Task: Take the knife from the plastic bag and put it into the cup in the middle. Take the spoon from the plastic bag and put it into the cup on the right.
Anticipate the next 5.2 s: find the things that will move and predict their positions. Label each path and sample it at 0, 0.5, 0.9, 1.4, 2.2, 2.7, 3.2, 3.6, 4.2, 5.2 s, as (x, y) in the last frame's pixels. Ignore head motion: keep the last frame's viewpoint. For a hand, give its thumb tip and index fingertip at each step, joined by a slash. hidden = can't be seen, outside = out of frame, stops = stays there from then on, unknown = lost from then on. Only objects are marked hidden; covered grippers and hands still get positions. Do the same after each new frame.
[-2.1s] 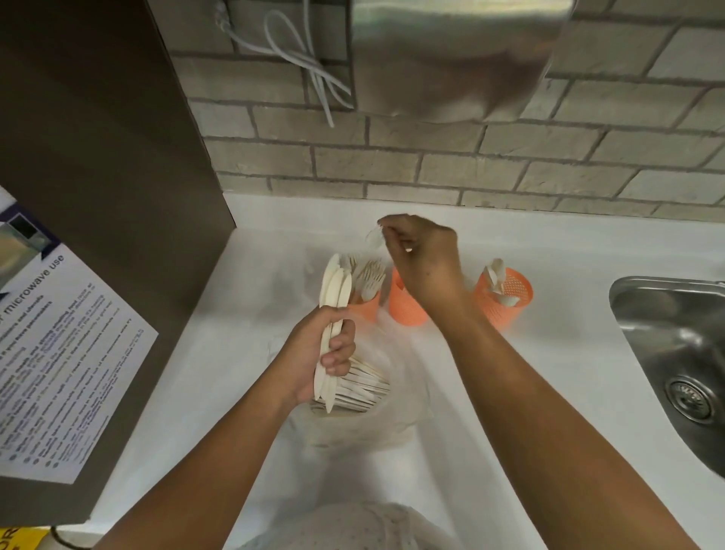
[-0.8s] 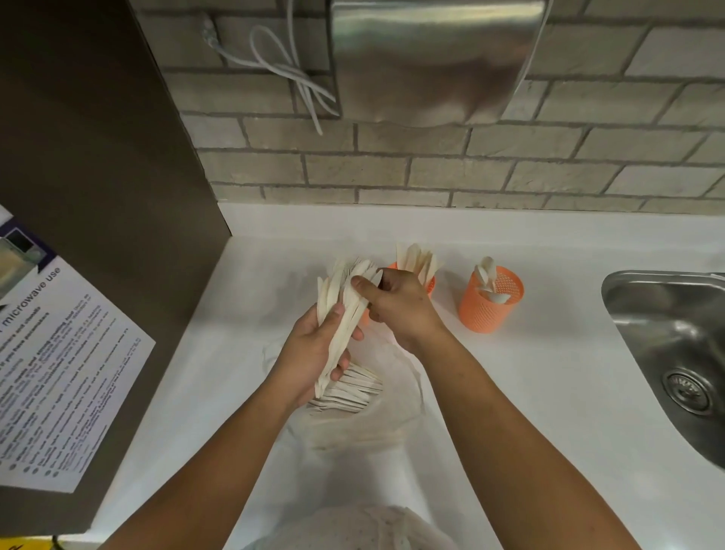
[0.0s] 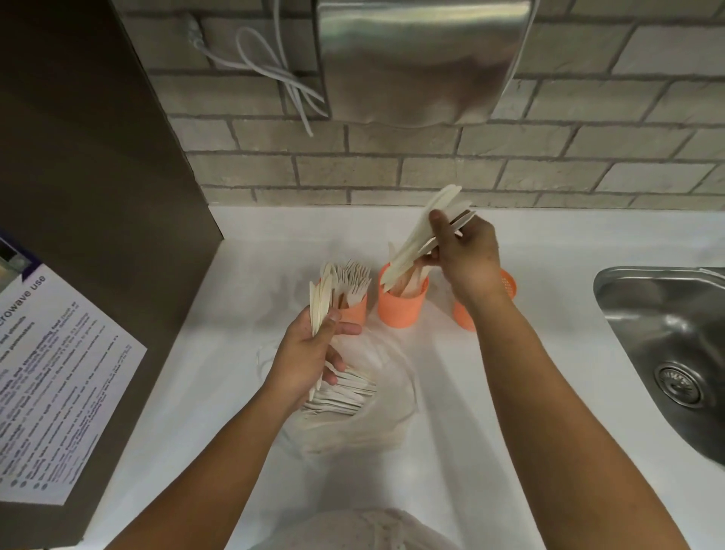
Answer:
bunch of cream plastic knives: (425, 236) (409, 262) (392, 262) (394, 275) hidden hidden hidden hidden hidden hidden
bunch of cream plastic knives: (318, 321) (320, 316) (318, 313) (318, 309) (334, 313) (362, 337) (367, 312) (371, 303) (408, 265) hidden
left hand: (335, 310)/(342, 305) (336, 304)/(344, 302) (335, 300)/(345, 304) (334, 300)/(343, 304) (343, 301)/(346, 328) (390, 354)/(366, 356) (385, 333)/(363, 344) (390, 331)/(377, 332) (381, 334)/(379, 329) (323, 409)/(341, 378)
right hand: (436, 216)/(430, 228) (410, 252)/(417, 251) (400, 228)/(416, 214) (393, 238)/(395, 241) (380, 235)/(372, 236) (358, 282)/(360, 298) (374, 265)/(387, 283) (377, 256)/(387, 266) (407, 235)/(418, 238) (387, 400)/(387, 401)

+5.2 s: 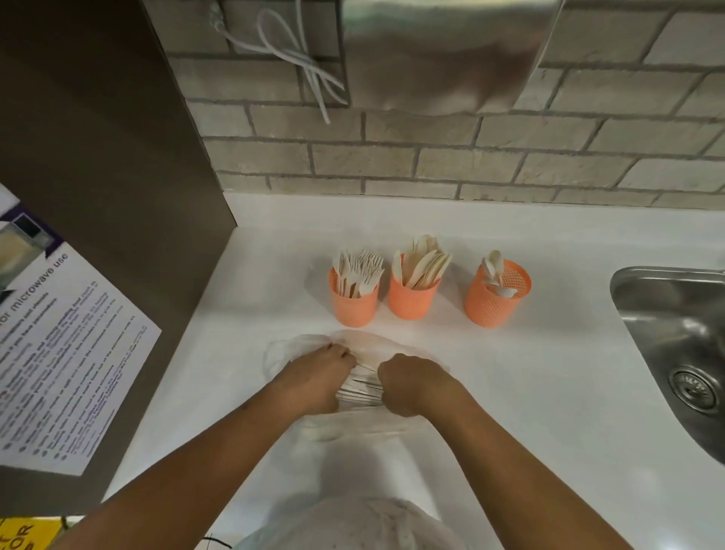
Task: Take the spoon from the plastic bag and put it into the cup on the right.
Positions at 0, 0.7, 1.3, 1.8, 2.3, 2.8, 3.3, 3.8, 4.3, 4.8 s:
bunch of white plastic spoons: (360, 388) (359, 379) (362, 379) (366, 346) (376, 314) (359, 305) (376, 313) (363, 311) (366, 316) (356, 314)
left hand: (332, 396)/(350, 367) (346, 385)/(354, 371) (347, 388)/(345, 368) (364, 320)/(376, 315) (401, 317)/(402, 309) (388, 289)/(385, 303) (405, 306)/(408, 306) (392, 298)/(403, 304) (392, 301)/(403, 310) (390, 305)/(392, 302)
right hand: (396, 390)/(395, 391) (367, 381)/(373, 369) (361, 406)/(373, 391) (358, 371)/(362, 367) (358, 348)/(375, 358) (408, 283)/(406, 293) (377, 282)/(392, 300) (406, 277)/(399, 293) (403, 284)/(401, 296) (402, 289)/(402, 292)

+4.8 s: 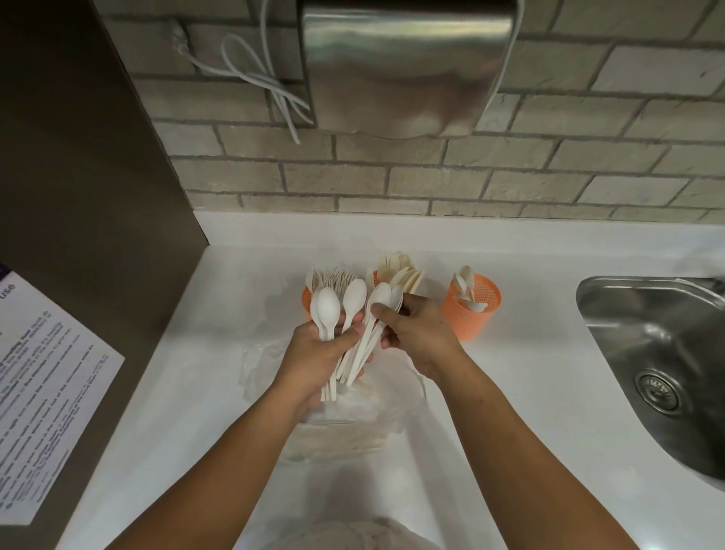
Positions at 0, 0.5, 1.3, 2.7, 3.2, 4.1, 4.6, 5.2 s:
bunch of white plastic spoons: (328, 335) (333, 338) (327, 336) (340, 342) (344, 342) (337, 335) (336, 327) (337, 310)
small bunch of white spoons: (369, 335) (364, 337) (403, 293) (467, 285) hidden hidden hidden hidden
left hand: (363, 324)/(365, 321) (359, 322)/(362, 323) (352, 313)/(359, 322) (367, 324)/(369, 335) (376, 343)/(375, 344) (351, 345)/(353, 326) (355, 332)/(354, 323) (333, 315)/(350, 326)
right hand: (375, 308)/(375, 311) (368, 315)/(365, 313) (413, 271)/(411, 274) (469, 272)/(492, 255) (381, 288)/(374, 297) (349, 309)/(352, 324) (358, 298)/(357, 311) (363, 302)/(356, 303)

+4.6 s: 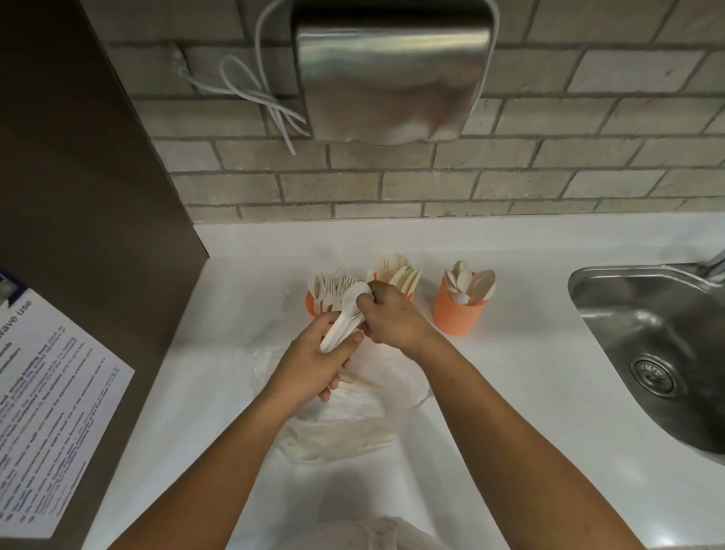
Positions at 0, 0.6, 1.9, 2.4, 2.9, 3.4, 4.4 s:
bunch of white plastic spoons: (341, 327) (341, 310) (335, 308) (325, 317) (349, 319) (349, 319) (359, 322)
small bunch of white spoons: hidden (358, 319) (352, 325) (365, 319) (499, 251) (464, 281) hidden
left hand: (360, 330)/(358, 321) (338, 315)/(355, 325) (342, 312)/(352, 317) (325, 318)/(331, 326) (345, 322)/(353, 331) (345, 323)/(353, 329) (353, 322)/(367, 328)
right hand: (360, 297)/(361, 311) (365, 301)/(359, 302) (363, 302)/(357, 300) (386, 298)/(382, 293) (538, 234)/(527, 214) (479, 281)/(480, 262) (374, 303)/(362, 305)

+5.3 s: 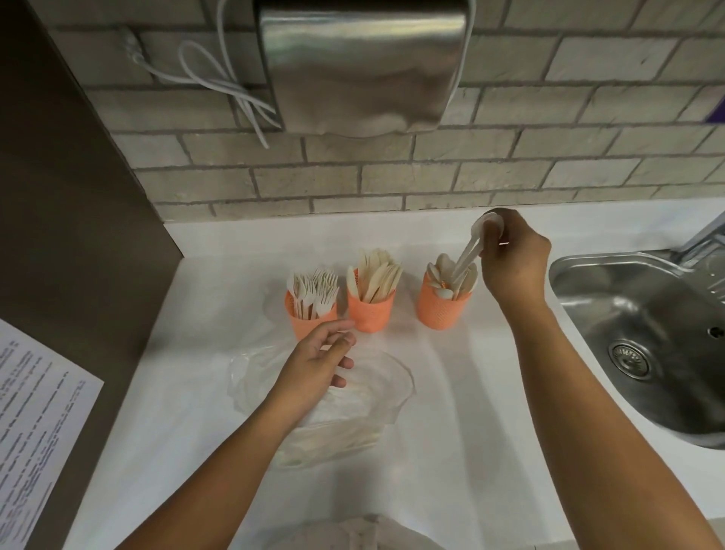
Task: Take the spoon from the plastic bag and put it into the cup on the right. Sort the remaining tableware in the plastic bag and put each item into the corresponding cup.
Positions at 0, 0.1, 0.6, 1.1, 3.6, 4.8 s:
clear plastic bag: (334, 414) (334, 414) (334, 414) (322, 409) (312, 395) (325, 383)
left hand: (347, 335)/(355, 321) (345, 334)/(351, 319) (340, 353)/(350, 348) (300, 443)/(321, 419) (318, 400)/(313, 412) (297, 393)/(290, 402)
right hand: (498, 226)/(482, 231) (484, 241)/(470, 244) (441, 278)/(446, 257) (360, 415)/(360, 429) (331, 392)/(339, 391) (400, 353)/(411, 366)

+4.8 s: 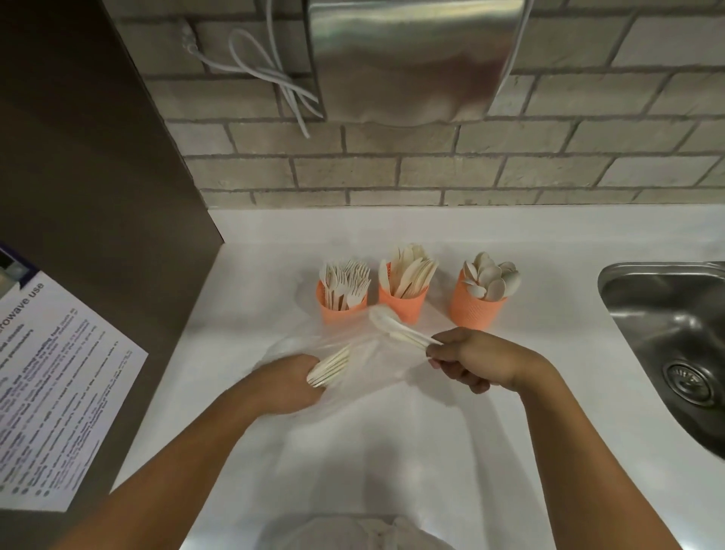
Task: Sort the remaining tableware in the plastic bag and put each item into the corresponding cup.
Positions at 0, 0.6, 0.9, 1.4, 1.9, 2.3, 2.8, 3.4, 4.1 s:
clear plastic bag: (351, 374) (336, 375) (335, 374) (348, 380) (353, 360) (349, 393) (343, 418) stops
bunch of mixed plastic cutlery: (326, 370) (338, 356) (347, 361) (340, 369) (321, 343) (280, 325) (334, 309) (297, 330) (353, 332)
white plastic spoon: (406, 329) (390, 285) (389, 302) (411, 303) (426, 306) (413, 322) (381, 277) (381, 283) (473, 248)
plastic spoon and knife pair: hidden hidden hidden hidden hidden (411, 334) (374, 307) (329, 330) (383, 342)
left hand: (323, 382)/(315, 390) (332, 374)/(329, 371) (350, 373)/(351, 374) (345, 400)/(337, 382) (336, 360)/(328, 356) (302, 291)/(286, 312) (370, 290)/(370, 295) (326, 309)/(327, 317) (385, 324)/(391, 325)
right hand: (429, 351)/(440, 365) (402, 315)/(405, 333) (362, 323)/(379, 345) (383, 335)/(400, 335) (398, 338)/(415, 338) (417, 358)/(432, 360) (380, 296)/(367, 307) (384, 309)/(370, 290) (476, 240)/(474, 226)

